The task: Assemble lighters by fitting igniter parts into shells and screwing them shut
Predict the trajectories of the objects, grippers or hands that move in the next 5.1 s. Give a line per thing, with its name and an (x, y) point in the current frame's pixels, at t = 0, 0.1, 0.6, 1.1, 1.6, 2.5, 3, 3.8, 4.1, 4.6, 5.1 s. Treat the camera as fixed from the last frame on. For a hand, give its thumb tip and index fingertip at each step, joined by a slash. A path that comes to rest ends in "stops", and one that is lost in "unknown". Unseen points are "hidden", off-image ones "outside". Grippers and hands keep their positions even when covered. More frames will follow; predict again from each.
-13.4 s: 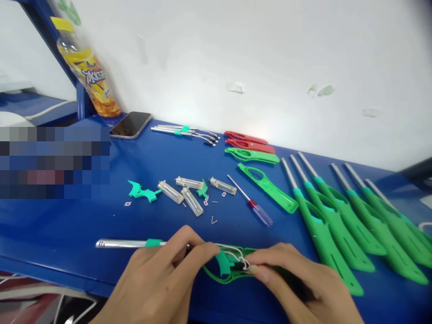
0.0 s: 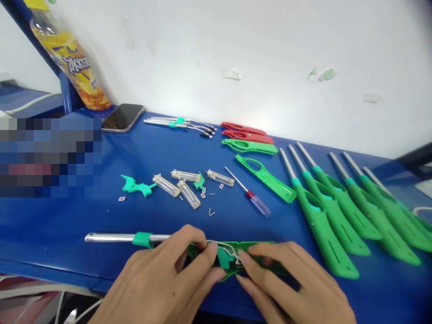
green lighter shell half with trigger: (244, 258) (245, 259) (233, 264) stops
metal nozzle tube with teal collar and igniter wires: (142, 239) (142, 239) (104, 283) stops
clear plastic fuel tank: (221, 178) (221, 178) (221, 178) (221, 178) (221, 178) (221, 167) (217, 183) (213, 195) (213, 197) (219, 195) (215, 206)
small slotted metal clip: (203, 195) (203, 195) (203, 195) (203, 195) (203, 195) (203, 195) (203, 195) (203, 199) (203, 201) (197, 200) (180, 213)
left hand: (208, 260)/(215, 264) (209, 263)/(217, 258) (143, 251)/(165, 205) (137, 197)/(154, 195) (112, 181)/(131, 181) (156, 202)/(174, 199) (158, 208)/(178, 199) (156, 208)/(175, 202) (158, 207)/(176, 202) (161, 206)/(180, 194) (173, 209)/(178, 219)

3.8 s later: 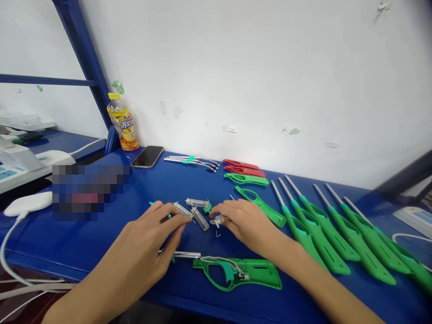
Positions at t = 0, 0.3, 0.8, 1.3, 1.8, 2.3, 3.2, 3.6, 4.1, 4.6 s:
clear plastic fuel tank: (219, 220) (219, 221) (225, 218) (222, 225) (216, 216) (210, 220) (207, 226) (203, 236) stops
small slotted metal clip: (211, 224) (211, 225) (208, 222) (199, 229) (191, 215) (191, 216) (193, 229) (192, 238) (191, 241) (193, 242)
left hand: (181, 225)/(192, 223) (183, 225)/(193, 223) (185, 224)/(197, 216) (196, 224)/(198, 232) (191, 215)/(191, 216) (190, 216)/(189, 219) (194, 221)/(190, 229) (189, 229)/(163, 259) (184, 233)/(155, 265) (187, 239)/(160, 271)
right hand: (221, 219)/(211, 217) (219, 220)/(213, 223) (216, 219)/(210, 225) (198, 233)/(200, 236) (204, 222)/(194, 220) (201, 227)/(197, 221) (201, 231)/(189, 226) (200, 238)/(188, 233) (202, 236)/(188, 232) (207, 233)/(190, 234)

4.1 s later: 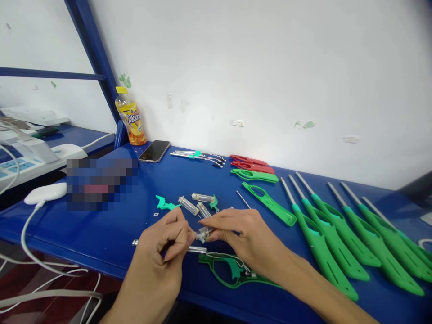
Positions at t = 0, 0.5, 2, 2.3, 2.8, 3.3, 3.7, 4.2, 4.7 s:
green lighter shell half with trigger: (243, 271) (243, 271) (240, 270) (241, 270) (241, 270) (241, 269) (242, 270) (238, 259) (238, 260)
clear plastic fuel tank: (207, 233) (208, 233) (226, 235) (227, 236) (227, 238) (228, 239) (227, 239) (241, 221) (242, 228)
small slotted metal clip: (197, 236) (198, 237) (215, 237) (215, 238) (215, 241) (216, 243) (217, 243) (230, 220) (230, 231)
left hand: (189, 227)/(160, 257) (193, 233)/(165, 263) (191, 245)/(207, 252) (192, 247)/(207, 260) (191, 251)/(207, 265) (187, 253)/(205, 269) (189, 250)/(206, 267) (180, 242)/(197, 248) (204, 246)/(217, 248)
right hand: (208, 231)/(194, 226) (213, 228)/(195, 228) (219, 287)/(232, 255) (220, 284)/(234, 256) (219, 282)/(237, 256) (219, 281)/(238, 256) (219, 279)/(238, 258) (229, 242)/(243, 243) (239, 258)/(242, 247)

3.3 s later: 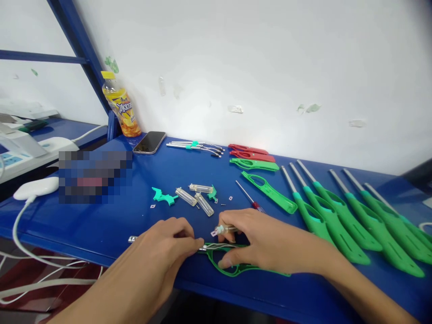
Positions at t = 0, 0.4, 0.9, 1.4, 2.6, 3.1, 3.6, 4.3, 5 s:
green lighter shell half with trigger: (240, 259) (241, 259) (237, 249) (237, 250) (238, 254) stops
metal nozzle tube with teal collar and igniter wires: (169, 243) (169, 245) (161, 235) (158, 235) (161, 233) (161, 233) (158, 236) (160, 233) (162, 232)
clear plastic fuel tank: (226, 229) (226, 229) (240, 210) (241, 218) (248, 237) (250, 237) (254, 245) (247, 227) (247, 229)
small slotted metal clip: (214, 233) (215, 234) (229, 210) (229, 221) (238, 246) (241, 246) (246, 257) (239, 231) (237, 233)
left hand: (185, 244)/(204, 258) (187, 241)/(205, 256) (177, 233)/(195, 239) (202, 237)/(216, 238) (205, 237)/(218, 241) (205, 237)/(219, 241) (206, 236)/(220, 239) (202, 235)/(215, 246) (192, 240)/(218, 244)
right hand: (217, 270)/(237, 246) (217, 269)/(236, 247) (228, 233)/(242, 233) (238, 247)/(241, 237) (240, 247)/(240, 251) (243, 242)/(244, 251) (250, 238)/(256, 253) (245, 225)/(239, 237) (240, 228)/(235, 239)

